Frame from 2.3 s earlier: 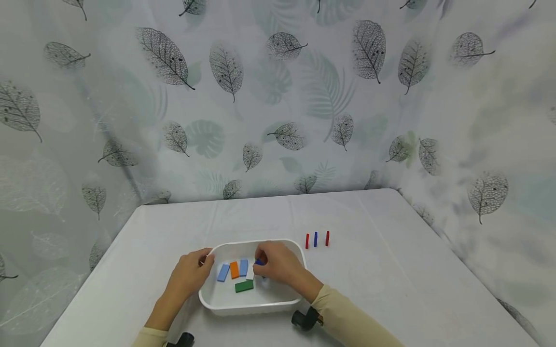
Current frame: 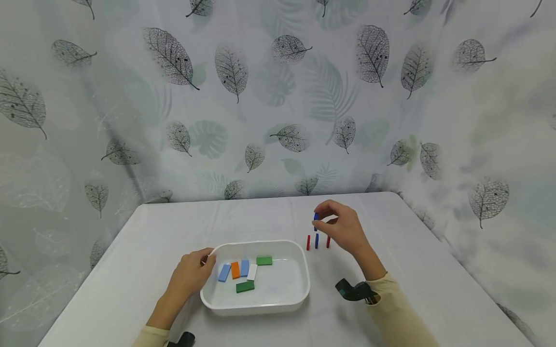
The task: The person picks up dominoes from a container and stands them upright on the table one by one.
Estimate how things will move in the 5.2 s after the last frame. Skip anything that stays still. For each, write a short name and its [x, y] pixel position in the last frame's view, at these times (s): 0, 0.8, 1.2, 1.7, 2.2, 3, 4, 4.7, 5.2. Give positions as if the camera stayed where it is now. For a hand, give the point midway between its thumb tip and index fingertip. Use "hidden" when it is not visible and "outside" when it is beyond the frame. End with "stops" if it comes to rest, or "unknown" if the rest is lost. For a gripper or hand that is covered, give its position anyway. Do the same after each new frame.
dark blue domino: [316, 222] [335, 224] [337, 228] [338, 235] [339, 239] stops
right hand: [317, 218] [337, 220] [339, 224] [341, 231] [341, 235] [343, 224] [297, 225] [259, 254] [257, 263]

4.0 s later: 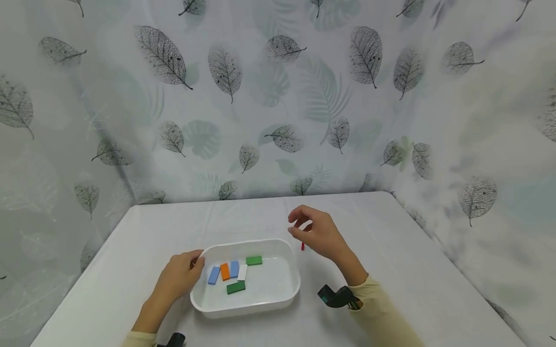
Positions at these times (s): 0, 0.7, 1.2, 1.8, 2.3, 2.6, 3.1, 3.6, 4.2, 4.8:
green domino: [254, 260] [254, 260] [253, 261] [254, 266] [257, 267] [256, 266] [258, 267] [258, 267] [257, 258] [266, 249]
right hand: [292, 226] [254, 255] [252, 263] [254, 271] [258, 275] [256, 272] [258, 271] [256, 272] [256, 261] [266, 251]

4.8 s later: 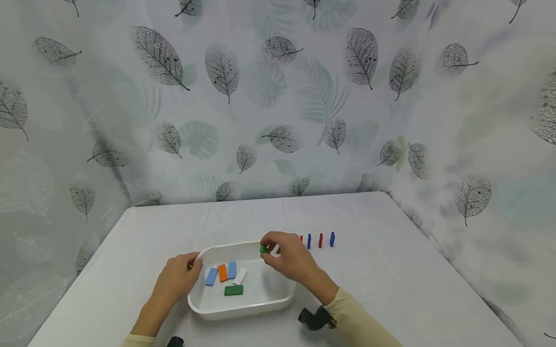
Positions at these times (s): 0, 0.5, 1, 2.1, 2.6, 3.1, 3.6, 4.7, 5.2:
green domino: [263, 250] [276, 242] [290, 236] [300, 252] [299, 255] stops
right hand: [263, 251] [276, 245] [291, 238] [301, 251] [301, 255] [302, 257] [303, 250] [272, 253] [259, 260]

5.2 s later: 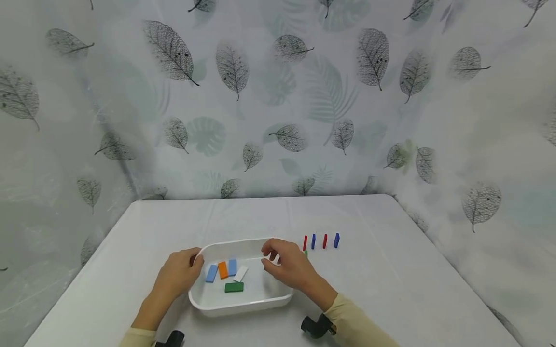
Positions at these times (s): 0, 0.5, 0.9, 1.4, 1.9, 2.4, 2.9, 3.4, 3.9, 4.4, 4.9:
right hand: [264, 258] [252, 262] [241, 268] [242, 272] [241, 276] [248, 274] [251, 277] [250, 279] [249, 278] [249, 276] [246, 271]

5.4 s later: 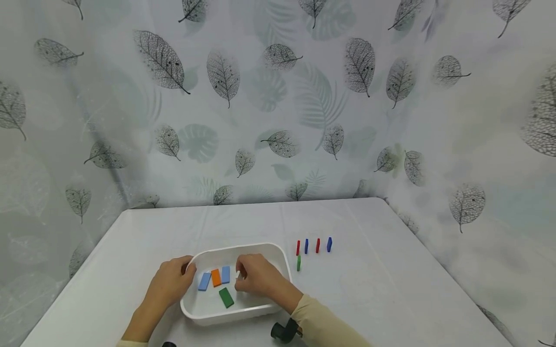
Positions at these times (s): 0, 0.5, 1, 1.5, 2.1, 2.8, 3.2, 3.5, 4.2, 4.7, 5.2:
white domino: [238, 275] [235, 269] [243, 261] [253, 257] [271, 249] [296, 240] [306, 244] [309, 245] [307, 255] stops
right hand: [239, 280] [235, 276] [243, 268] [254, 260] [273, 253] [298, 242] [307, 246] [310, 247] [308, 255] [308, 260] [307, 261]

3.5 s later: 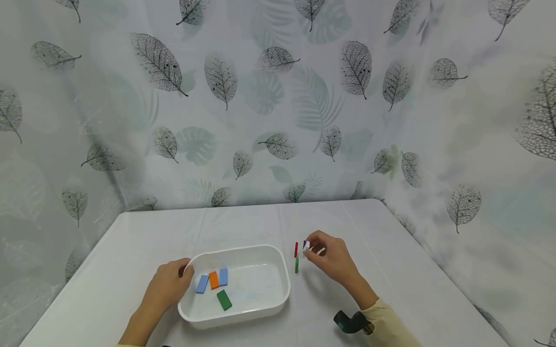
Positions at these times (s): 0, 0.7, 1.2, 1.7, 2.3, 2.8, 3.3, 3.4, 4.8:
white domino: [307, 247] [305, 256] [306, 260] stops
right hand: [308, 249] [306, 257] [306, 262] [305, 262] [297, 253] [262, 274] [239, 282] [234, 285] [227, 300]

